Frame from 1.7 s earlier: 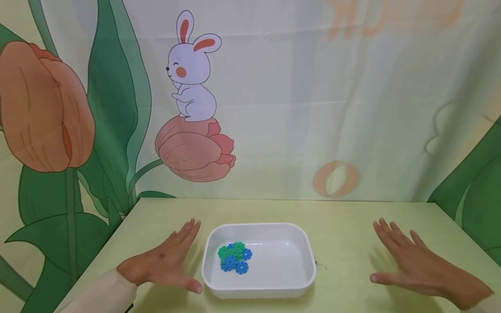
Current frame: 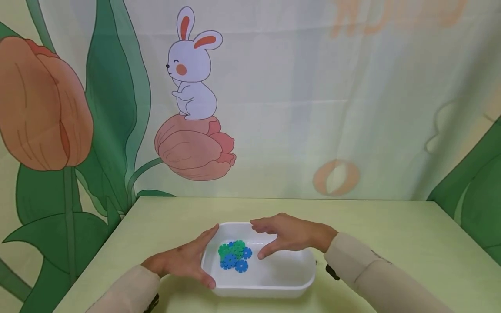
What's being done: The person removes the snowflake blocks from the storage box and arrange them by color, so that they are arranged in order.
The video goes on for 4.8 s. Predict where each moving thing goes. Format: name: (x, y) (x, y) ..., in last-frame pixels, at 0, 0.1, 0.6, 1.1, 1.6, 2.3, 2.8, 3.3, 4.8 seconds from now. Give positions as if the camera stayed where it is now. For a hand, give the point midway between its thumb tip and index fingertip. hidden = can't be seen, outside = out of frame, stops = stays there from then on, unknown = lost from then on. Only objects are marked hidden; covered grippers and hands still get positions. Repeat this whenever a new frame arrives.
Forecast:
white plastic storage box: (259, 259) (259, 259) (258, 259) (259, 259) (258, 259) (258, 260) (258, 259) (258, 259) (234, 260)
green snowflake block: hidden hidden hidden hidden hidden (236, 257) (245, 255) (259, 244) (325, 235)
left hand: (223, 241) (223, 241) (223, 240) (223, 241) (222, 241) (222, 241) (222, 240) (223, 241) (202, 242)
right hand: (254, 232) (251, 232) (245, 233) (235, 242) (236, 242) (233, 246) (246, 243) (257, 234) (319, 227)

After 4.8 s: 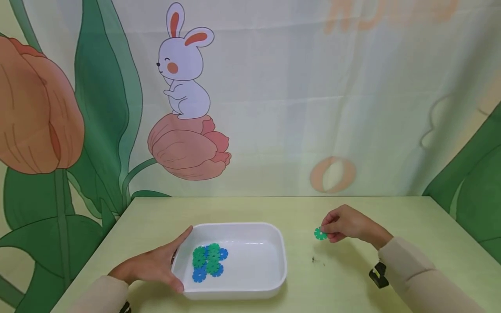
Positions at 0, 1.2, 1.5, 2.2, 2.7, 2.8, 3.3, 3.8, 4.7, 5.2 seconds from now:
green snowflake block: (321, 233) (314, 245) stops
right hand: (315, 225) (312, 237) (312, 236) (289, 220) (267, 217) (263, 218) (242, 221) (222, 230) (216, 244) (217, 249)

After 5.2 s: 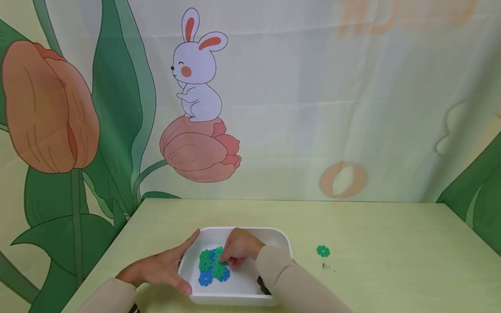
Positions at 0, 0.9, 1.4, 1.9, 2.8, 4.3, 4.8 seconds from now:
green snowflake block: (220, 262) (229, 245) (249, 233) (269, 228) (303, 231) (339, 245) (341, 250)
right hand: (226, 252) (232, 242) (250, 226) (269, 221) (301, 223) (334, 236) (335, 241)

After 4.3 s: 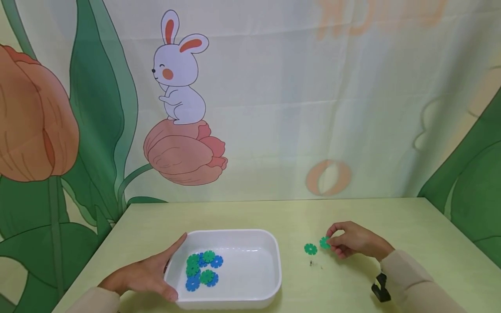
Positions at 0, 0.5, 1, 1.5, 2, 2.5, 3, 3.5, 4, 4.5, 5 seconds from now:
right hand: (320, 234) (322, 239) (323, 240) (325, 241) (319, 232) (296, 222) (263, 223) (240, 225) (211, 232) (203, 246) (201, 255)

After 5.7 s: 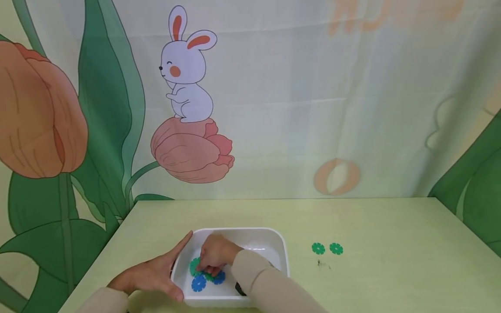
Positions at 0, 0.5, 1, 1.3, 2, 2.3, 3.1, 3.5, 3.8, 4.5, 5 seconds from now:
green snowflake block: (198, 265) (207, 257) (227, 240) (242, 232) (267, 226) (279, 224) (310, 226) (325, 226) (336, 232) (352, 243) (355, 249)
right hand: (205, 260) (213, 249) (232, 233) (247, 225) (271, 219) (282, 218) (310, 219) (322, 221) (332, 226) (348, 236) (352, 241)

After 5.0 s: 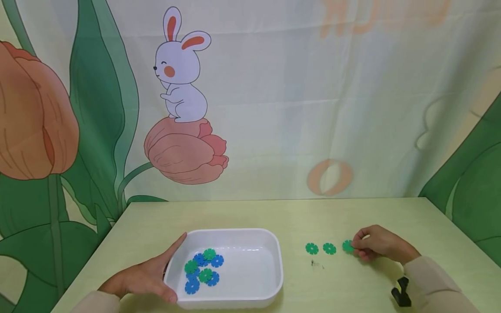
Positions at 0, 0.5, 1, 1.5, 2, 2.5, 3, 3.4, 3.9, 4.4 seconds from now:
right hand: (345, 239) (345, 242) (345, 243) (343, 237) (312, 219) (270, 214) (241, 219) (221, 229) (203, 248) (197, 257)

